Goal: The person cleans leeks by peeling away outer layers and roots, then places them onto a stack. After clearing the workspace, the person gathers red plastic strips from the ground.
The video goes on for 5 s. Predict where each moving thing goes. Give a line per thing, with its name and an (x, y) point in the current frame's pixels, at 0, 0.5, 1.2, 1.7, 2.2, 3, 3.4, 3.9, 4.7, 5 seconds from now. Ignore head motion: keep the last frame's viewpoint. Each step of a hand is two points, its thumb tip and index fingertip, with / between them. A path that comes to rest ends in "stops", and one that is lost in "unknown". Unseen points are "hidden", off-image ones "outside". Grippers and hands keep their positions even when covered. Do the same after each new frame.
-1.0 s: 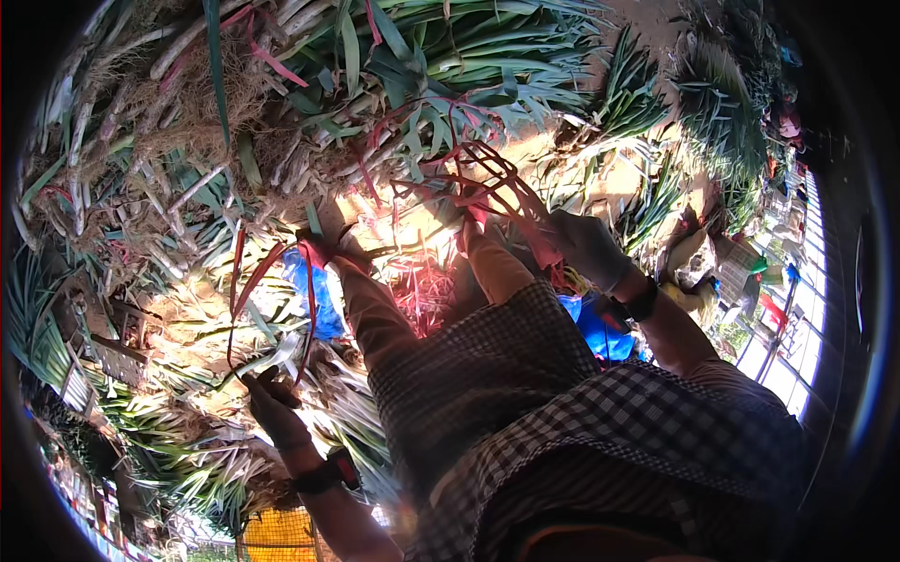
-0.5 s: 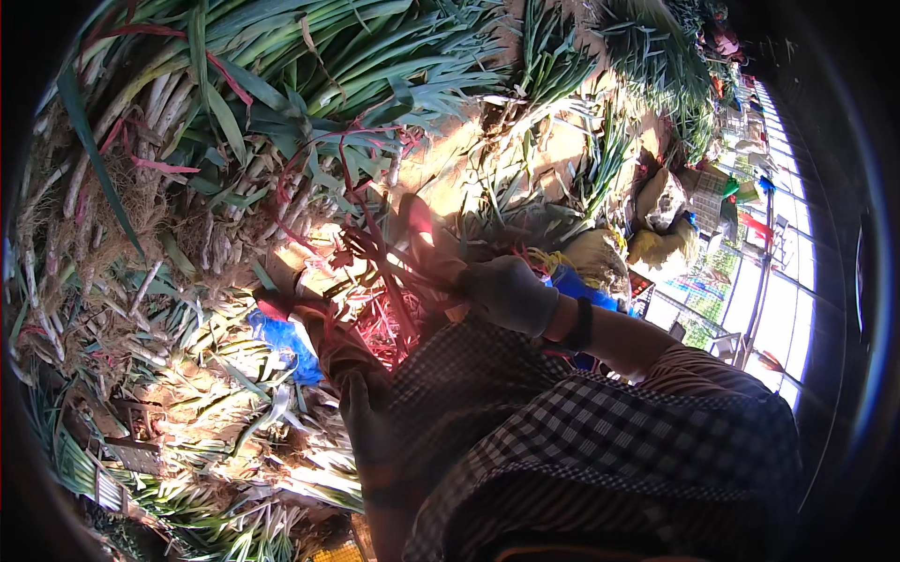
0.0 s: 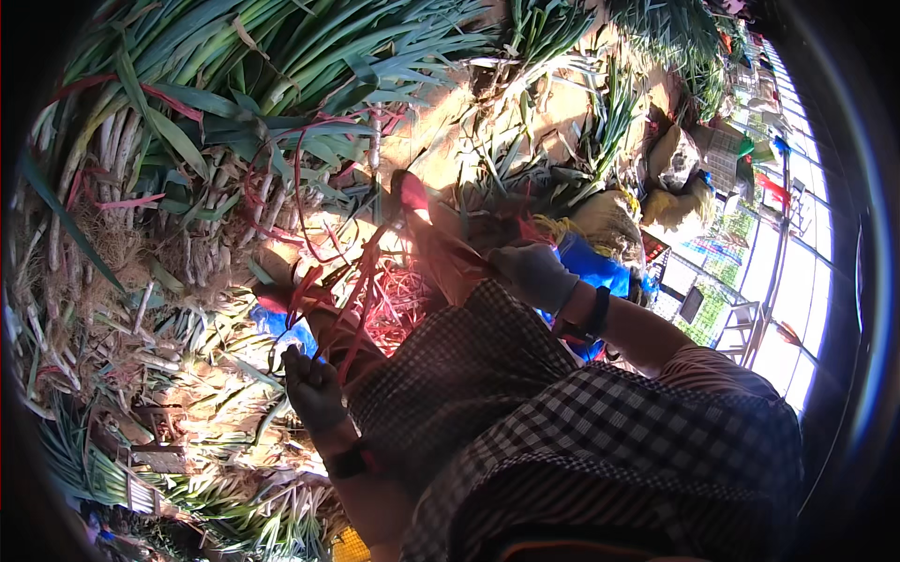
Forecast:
bunch of red plastic strips: (368, 274) (341, 295) (308, 323) (312, 297) (344, 274) (282, 415) (304, 414) (311, 343) (376, 253) (393, 311)
thin red plastic strip: (302, 136) (302, 136) (309, 137) (349, 203) (326, 224) hidden hidden hidden hidden hidden
left hand: (285, 353)/(293, 354) (353, 350)/(369, 346) (315, 366)/(329, 367) (326, 345)/(341, 341) (372, 328)/(387, 331) (312, 453)/(317, 453) (323, 442)/(329, 440) (350, 362)/(358, 357) (341, 369)/(345, 361) (333, 371)/(338, 362)
right hand: (496, 273)/(497, 267) (484, 281)/(490, 278) (284, 132)/(277, 147) (401, 278)/(391, 270) (409, 347)/(413, 338) (307, 264)/(306, 252) (293, 263)/(286, 260) (367, 317)/(367, 305) (397, 293)/(404, 259) (414, 334)/(419, 325)

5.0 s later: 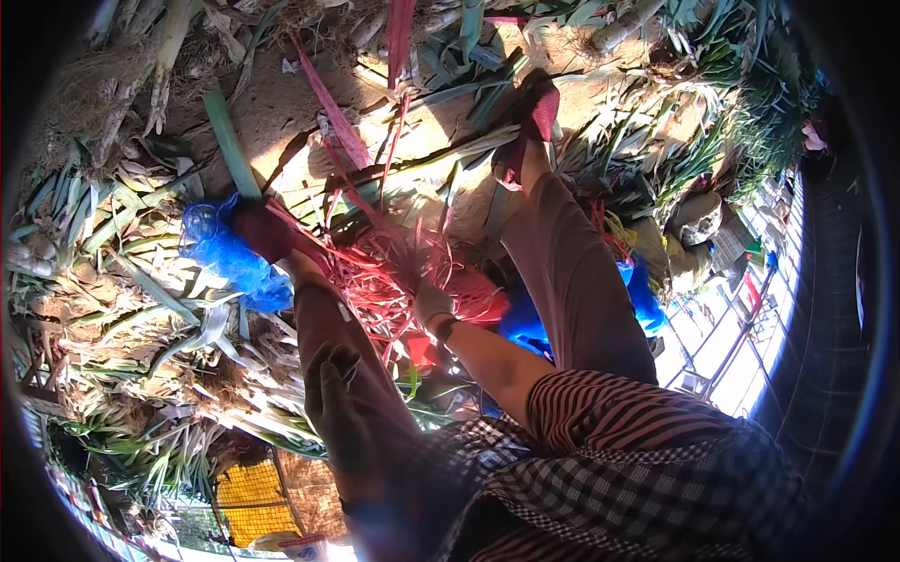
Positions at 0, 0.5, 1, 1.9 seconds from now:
bunch of red plastic strips: (391, 250) (458, 288) (541, 254) (455, 429)
left hand: (321, 373)/(328, 350) (386, 416)/(385, 406) (490, 369)/(485, 364) (492, 433)/(487, 426)
right hand: (413, 293)/(420, 282) (501, 352)/(504, 345) (571, 318)/(570, 295) (450, 359)/(425, 346)

